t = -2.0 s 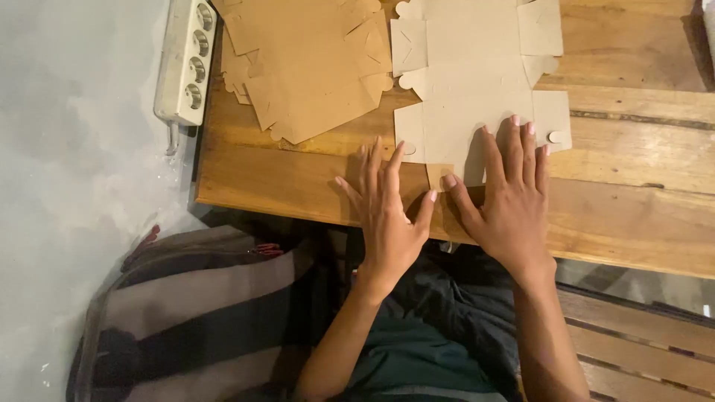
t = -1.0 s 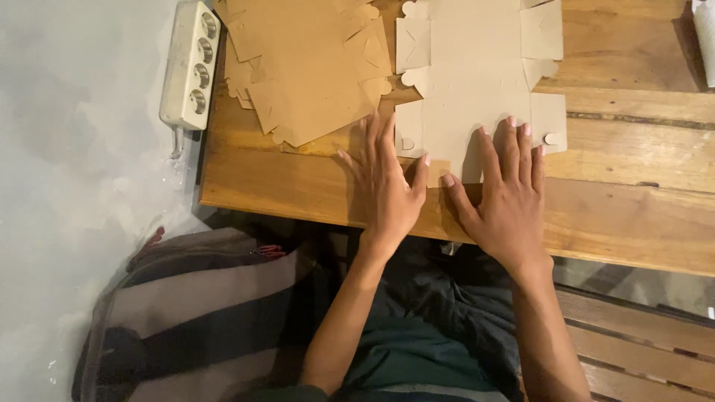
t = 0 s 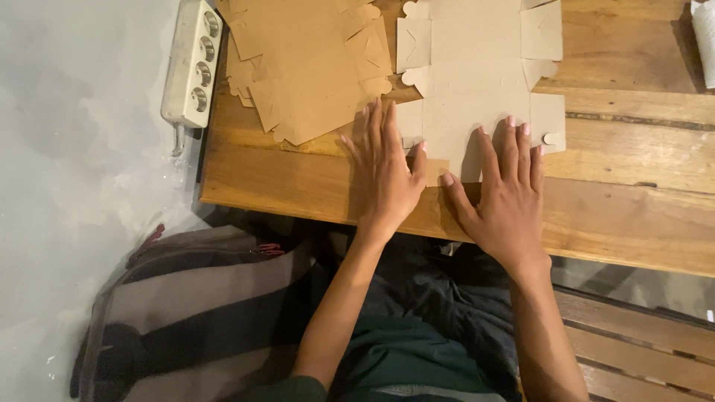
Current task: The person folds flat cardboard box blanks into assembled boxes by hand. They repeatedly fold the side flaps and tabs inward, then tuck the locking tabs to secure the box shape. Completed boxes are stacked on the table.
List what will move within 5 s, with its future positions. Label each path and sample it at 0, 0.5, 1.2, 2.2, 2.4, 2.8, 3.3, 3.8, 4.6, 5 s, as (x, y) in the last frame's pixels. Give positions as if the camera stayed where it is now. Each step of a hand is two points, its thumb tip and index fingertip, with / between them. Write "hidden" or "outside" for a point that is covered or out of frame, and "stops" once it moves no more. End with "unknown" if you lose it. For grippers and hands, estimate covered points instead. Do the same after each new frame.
pale flat cardboard box blank: (476, 67) (476, 66) (478, 74) (475, 78) (478, 78) (479, 80) (480, 113) (468, 116) (478, 122) (474, 117)
left hand: (422, 146)/(392, 104) (432, 172)/(400, 127) (429, 174)/(442, 143) (430, 148)/(420, 143) (458, 165)/(440, 143) (515, 202)/(486, 145) (516, 254)/(499, 188) (495, 252)/(497, 192) (476, 246)/(500, 198) (478, 246)/(499, 197)
right hand: (442, 176)/(479, 133) (442, 177)/(480, 131) (474, 176)/(483, 138) (539, 158)/(551, 152) (525, 170)/(535, 153) (517, 178)/(515, 162) (510, 201)/(552, 162) (508, 165)/(555, 129) (509, 204)/(561, 171) (506, 169)/(563, 133)

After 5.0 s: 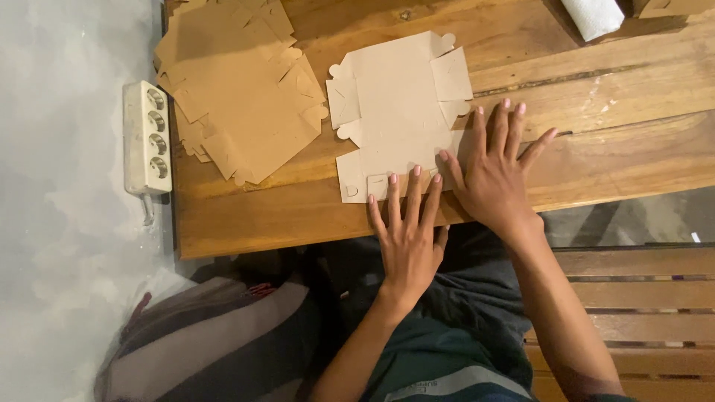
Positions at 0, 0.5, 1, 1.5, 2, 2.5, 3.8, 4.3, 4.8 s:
left hand: (443, 228)/(441, 177) (446, 225)/(440, 177) (443, 226)/(440, 176) (443, 225)/(438, 178) (444, 229)/(441, 180) (445, 228)/(441, 179) (363, 198)/(360, 167) (368, 181)/(334, 149) (362, 177)/(333, 150)
right hand: (441, 152)/(478, 109) (457, 185)/(497, 145) (444, 153)/(492, 114) (446, 171)/(485, 130) (450, 180)/(487, 138) (440, 146)/(475, 109) (411, 205)/(373, 186) (407, 205)/(369, 184) (408, 204)/(370, 181)

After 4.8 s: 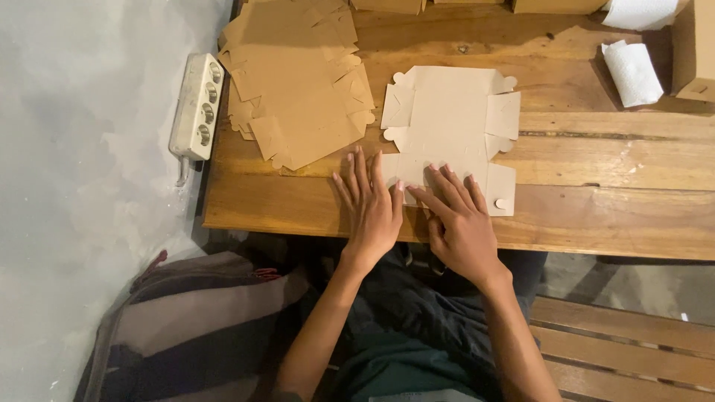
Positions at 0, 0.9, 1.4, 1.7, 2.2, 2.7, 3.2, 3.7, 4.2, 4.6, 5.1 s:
left hand: (399, 184)/(378, 153) (395, 183)/(372, 150) (398, 193)/(377, 156) (397, 202)/(370, 166) (400, 180)/(373, 140) (402, 187)/(374, 147) (401, 188)/(373, 151) (396, 213)/(408, 199) (399, 225)/(433, 216) (430, 228)/(454, 208) (477, 221)/(487, 195)
right hand: (437, 218)/(407, 189) (438, 219)/(410, 190) (438, 218)/(409, 190) (438, 217)/(409, 190) (437, 218)/(409, 190) (438, 218)/(410, 189) (443, 209)/(427, 174) (500, 227)/(495, 223) (494, 217)/(509, 185) (504, 210)/(528, 191) (520, 196)/(517, 197)

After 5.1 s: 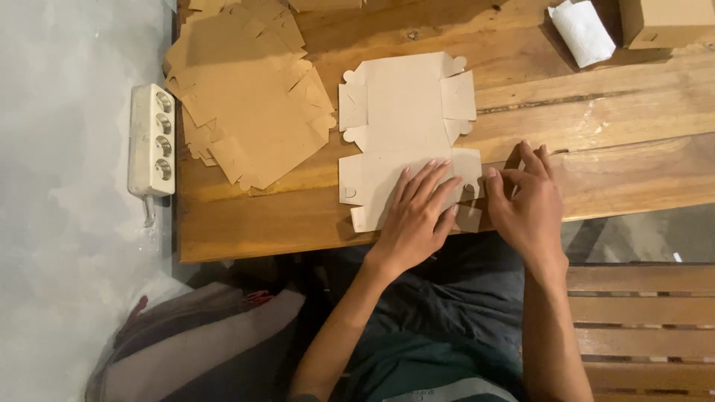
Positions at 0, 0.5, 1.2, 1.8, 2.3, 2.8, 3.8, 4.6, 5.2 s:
left hand: (455, 207)/(460, 179) (464, 219)/(460, 173) (451, 202)/(444, 169) stops
right hand: (494, 174)/(492, 175) (484, 157)/(490, 161) (463, 196)/(480, 191) (452, 153)/(478, 141) (450, 166)/(479, 152) (459, 194)/(488, 182) (454, 162)/(481, 143) (459, 195)/(490, 166) (447, 142)/(476, 117)

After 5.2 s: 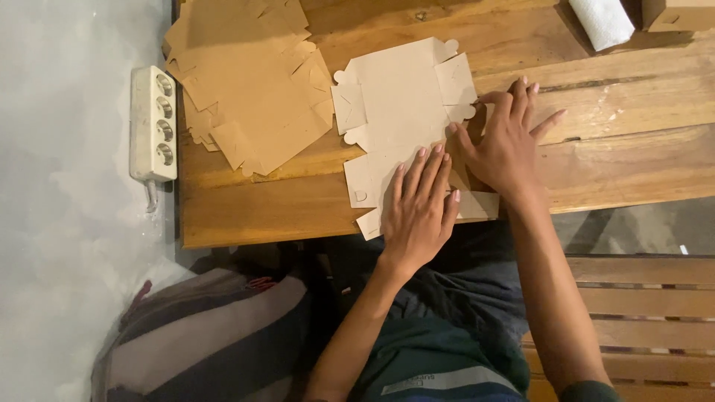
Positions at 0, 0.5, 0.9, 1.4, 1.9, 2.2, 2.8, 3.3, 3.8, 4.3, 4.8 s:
pale flat cardboard box blank: (406, 125) (405, 125) (405, 124) (407, 124) (406, 124) (406, 124) (404, 127) (403, 126) (420, 127) stops
left hand: (458, 192)/(450, 158) (458, 193)/(450, 158) (457, 193)/(450, 158) (459, 192)/(451, 157) (459, 192)/(451, 157) (459, 193)/(451, 157) (391, 200)/(370, 164) (367, 205)/(349, 179) (398, 200)/(403, 182) (389, 169)/(349, 135) (396, 192)/(355, 152)
right hand: (453, 130)/(484, 104) (461, 168)/(493, 144) (465, 177)/(496, 154) (454, 141)/(483, 114) (462, 157)/(491, 131) (466, 176)/(497, 152) (461, 157)/(475, 133) (427, 172)/(407, 148) (405, 169)/(418, 155) (406, 175)/(410, 144) (407, 175)/(411, 143)

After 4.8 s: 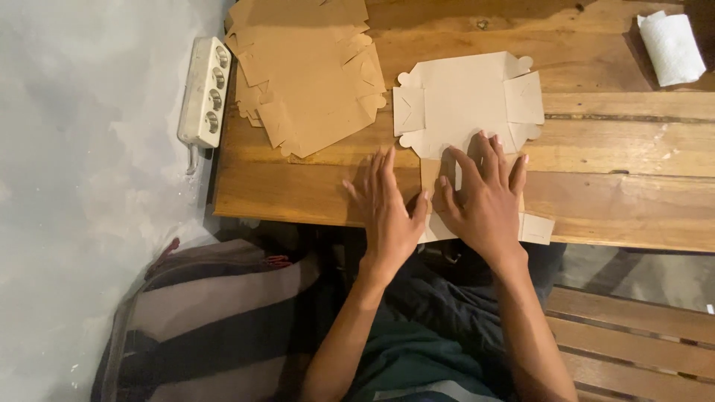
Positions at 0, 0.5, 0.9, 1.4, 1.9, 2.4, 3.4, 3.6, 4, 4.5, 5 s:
left hand: (427, 195)/(394, 149) (424, 201)/(385, 158) (423, 173)/(386, 133) (425, 180)/(391, 135) (429, 208)/(389, 164) (425, 170)/(389, 131) (428, 207)/(394, 162) (426, 210)/(394, 165) (426, 183)/(394, 140) (423, 168)/(392, 127) (425, 207)/(395, 161)

